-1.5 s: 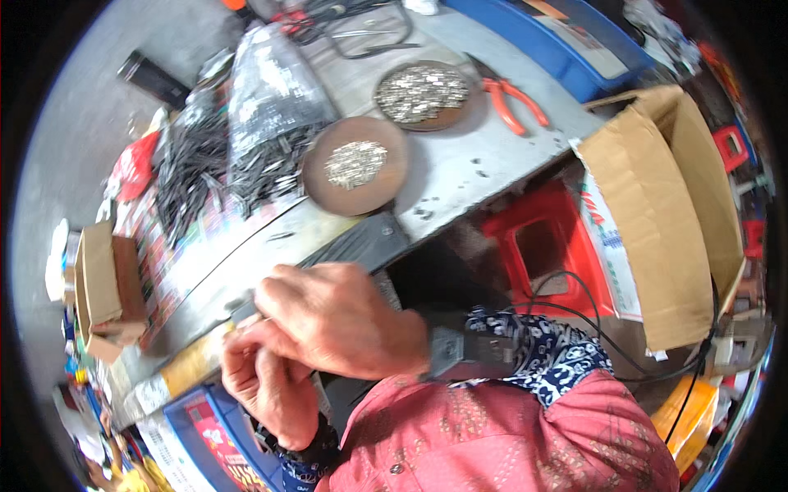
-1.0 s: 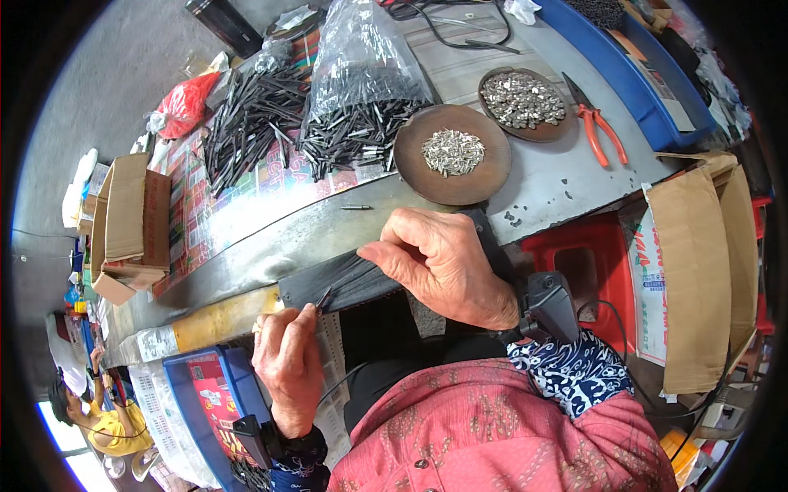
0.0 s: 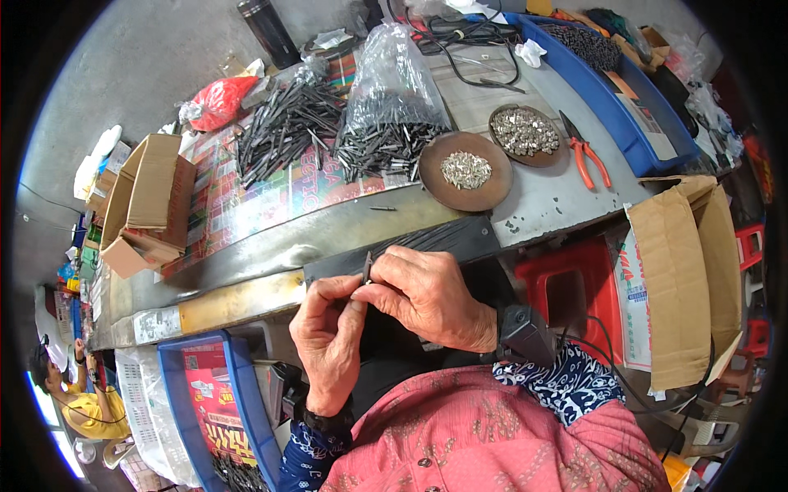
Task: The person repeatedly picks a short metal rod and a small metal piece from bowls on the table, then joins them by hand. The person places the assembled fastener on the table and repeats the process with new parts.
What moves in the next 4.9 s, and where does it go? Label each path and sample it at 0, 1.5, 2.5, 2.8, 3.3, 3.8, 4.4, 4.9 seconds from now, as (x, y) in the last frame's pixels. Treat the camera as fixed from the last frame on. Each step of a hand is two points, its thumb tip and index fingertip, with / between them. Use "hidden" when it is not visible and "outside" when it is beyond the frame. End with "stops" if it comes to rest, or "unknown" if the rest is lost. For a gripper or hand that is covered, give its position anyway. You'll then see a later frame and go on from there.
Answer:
long black rod: (367, 268) (218, 248) (204, 260) stops
long black rod: hidden hidden hidden hidden hidden hidden (348, 240) (374, 269)
left hand: (359, 298)/(358, 282) (209, 259)/(210, 255) (253, 192)/(251, 188) (270, 168)/(269, 168) (299, 166)/(308, 159) (298, 183)/(300, 180) (343, 256)/(345, 241) (373, 286)/(372, 266)
right hand: (361, 294)/(381, 283) (398, 215)/(407, 217) (452, 220)/(461, 198) (453, 215)/(462, 196) (455, 215)/(456, 199) (457, 210)/(460, 205) (436, 200)/(443, 193) (382, 264)/(382, 253)

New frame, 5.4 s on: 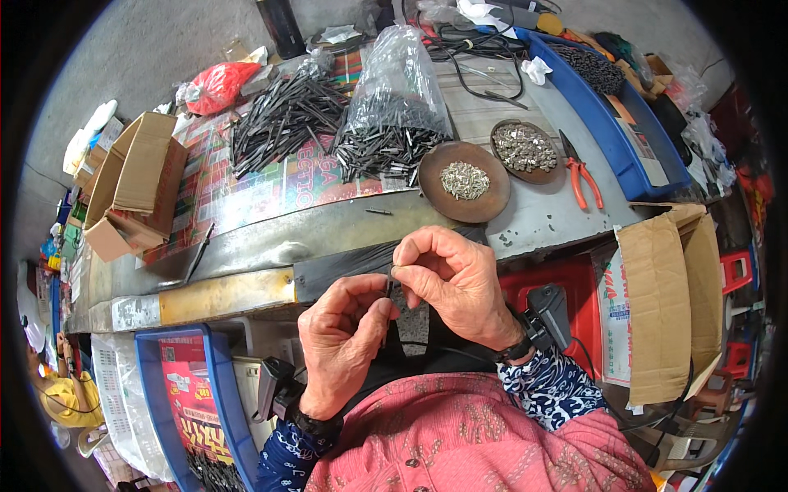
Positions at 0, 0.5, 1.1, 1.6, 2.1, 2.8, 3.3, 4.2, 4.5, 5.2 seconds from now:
long black rod: (389, 288) (386, 288) (379, 287) (379, 291) (373, 290) (371, 292) (342, 294) (361, 316) (368, 315) (368, 317)
short black tip piece: (379, 212) (379, 212) (379, 212) (379, 212) (379, 212) (379, 212) (362, 199) (371, 298) (369, 307) (369, 311)
left hand: (384, 299)/(385, 280) (384, 303)/(384, 282) (378, 307)/(376, 283) (374, 308)/(373, 288) (371, 307)/(369, 286) (366, 299)/(368, 292) (340, 299)/(339, 306) (356, 318)/(352, 327) (363, 322)/(364, 325) (361, 323)/(363, 323)
right hand: (397, 274)/(399, 263) (396, 276)/(398, 264) (389, 278)/(394, 271) (388, 283)/(390, 271) (385, 290)/(384, 276) (386, 283)/(388, 269) (381, 214)/(382, 210) (377, 290)/(371, 281) stops

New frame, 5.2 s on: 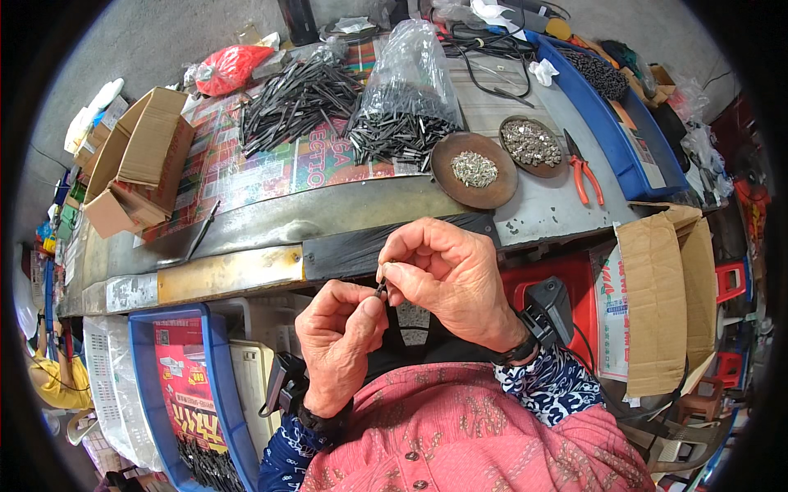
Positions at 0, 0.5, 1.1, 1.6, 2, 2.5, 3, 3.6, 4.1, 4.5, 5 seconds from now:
orange-handled pliers: (581, 167) (581, 167) (581, 167) (574, 163) (572, 141) (460, 191) (413, 222) (576, 163) stops
long black rod: (379, 294) (384, 296) (367, 260) (375, 221) (378, 229) (381, 230) (390, 235) (383, 238) (393, 238) (399, 241) (399, 241)
short black tip piece: (383, 287) (383, 289) (371, 250) (379, 211) (384, 220) (384, 223) (386, 226) (387, 230) (400, 225) stops
left hand: (373, 300)/(374, 300) (378, 304)/(377, 306) (365, 265)/(367, 264) (373, 229)/(373, 228) (378, 236)/(377, 233) (378, 235)/(376, 238) (383, 233)/(379, 232) (379, 243)/(381, 245) (385, 251)/(383, 243) (387, 260)/(389, 246) (390, 264)/(389, 252)
right hand: (387, 270)/(383, 256) (393, 277)/(393, 271) (535, 159)/(542, 149) (570, 182)/(587, 167) (577, 156)/(587, 151) (465, 231)/(467, 206) (426, 253)/(433, 226) (574, 171)/(586, 176) (535, 176)/(543, 160) (529, 181)/(537, 167) (466, 224)/(466, 218)

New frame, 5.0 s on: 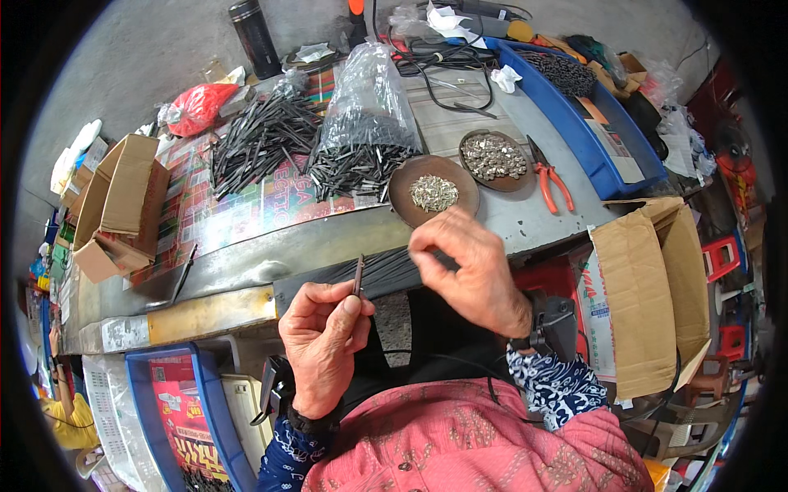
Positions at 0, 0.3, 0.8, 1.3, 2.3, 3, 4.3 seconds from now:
long black rod: (358, 278) (343, 301) (330, 311) (332, 326) (309, 316) (281, 317) (290, 315)
short black tip piece: (361, 262) (356, 273) (354, 282) (360, 298) (339, 284) (330, 285) (327, 291)
left hand: (351, 300)/(349, 289) (347, 311)/(348, 296) (347, 321)/(350, 305) (344, 327)/(344, 319) (337, 320)/(336, 305) (330, 323)/(330, 308) (324, 323)/(321, 313)
right hand: (425, 252)/(424, 247) (372, 307)/(367, 296) (362, 313)/(363, 304) (357, 323)/(373, 289) (347, 311)/(355, 300) (320, 321)/(326, 238) (328, 310)/(354, 294)

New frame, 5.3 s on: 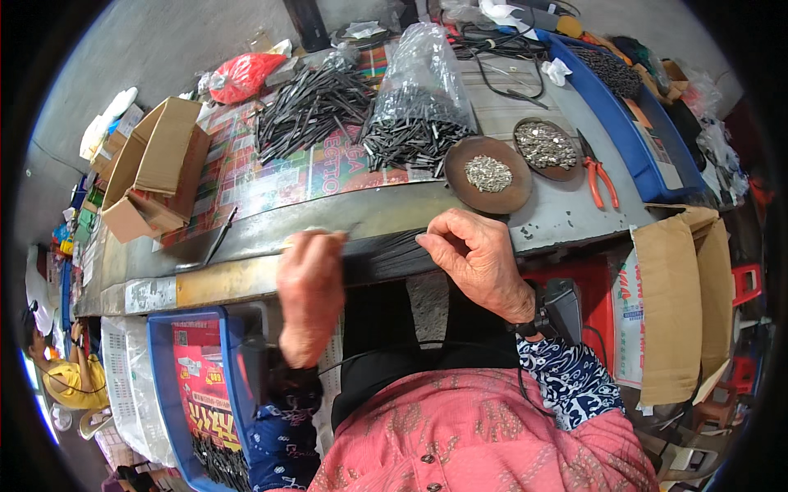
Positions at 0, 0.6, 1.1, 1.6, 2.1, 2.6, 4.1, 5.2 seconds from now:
long black rod: (346, 231) (247, 224) (240, 235) stops
short black tip piece: (355, 225) (254, 216) stops
left hand: (331, 249)/(337, 242) (235, 234)/(236, 231) (292, 213)/(292, 208) (325, 201)/(324, 196) (333, 153)/(329, 150) (330, 139)/(340, 135) (402, 282)/(409, 267) (407, 289)/(408, 269)
right hand: (421, 239)/(436, 236) (481, 210)/(488, 185) (476, 221)/(485, 186) (476, 222)/(486, 200) (479, 222)/(486, 189) (480, 225)/(489, 193) (439, 267)/(437, 254) (428, 265)/(428, 253)

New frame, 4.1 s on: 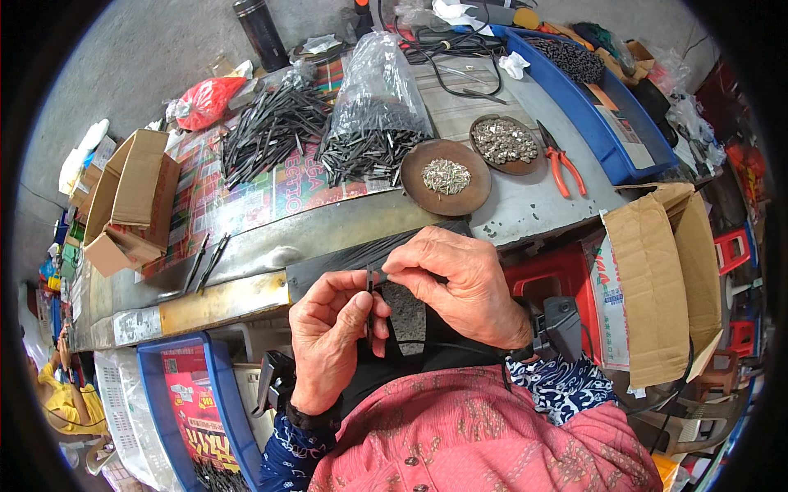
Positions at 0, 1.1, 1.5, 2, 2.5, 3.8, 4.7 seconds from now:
long black rod: (369, 290) (375, 285) (373, 283) (373, 284) (371, 283) (339, 281) (339, 285)
left hand: (365, 294)/(371, 278) (373, 300)/(371, 280) (374, 299)/(371, 278) (374, 301)/(372, 277) (368, 300)/(371, 279) (338, 286)/(337, 291) (336, 290)/(338, 292)
right hand: (399, 276)/(394, 263) (389, 274)/(385, 263) (383, 277)/(384, 256) (383, 277)/(387, 267) (381, 276)/(385, 270) (391, 185)/(393, 183) (377, 201)/(366, 192)

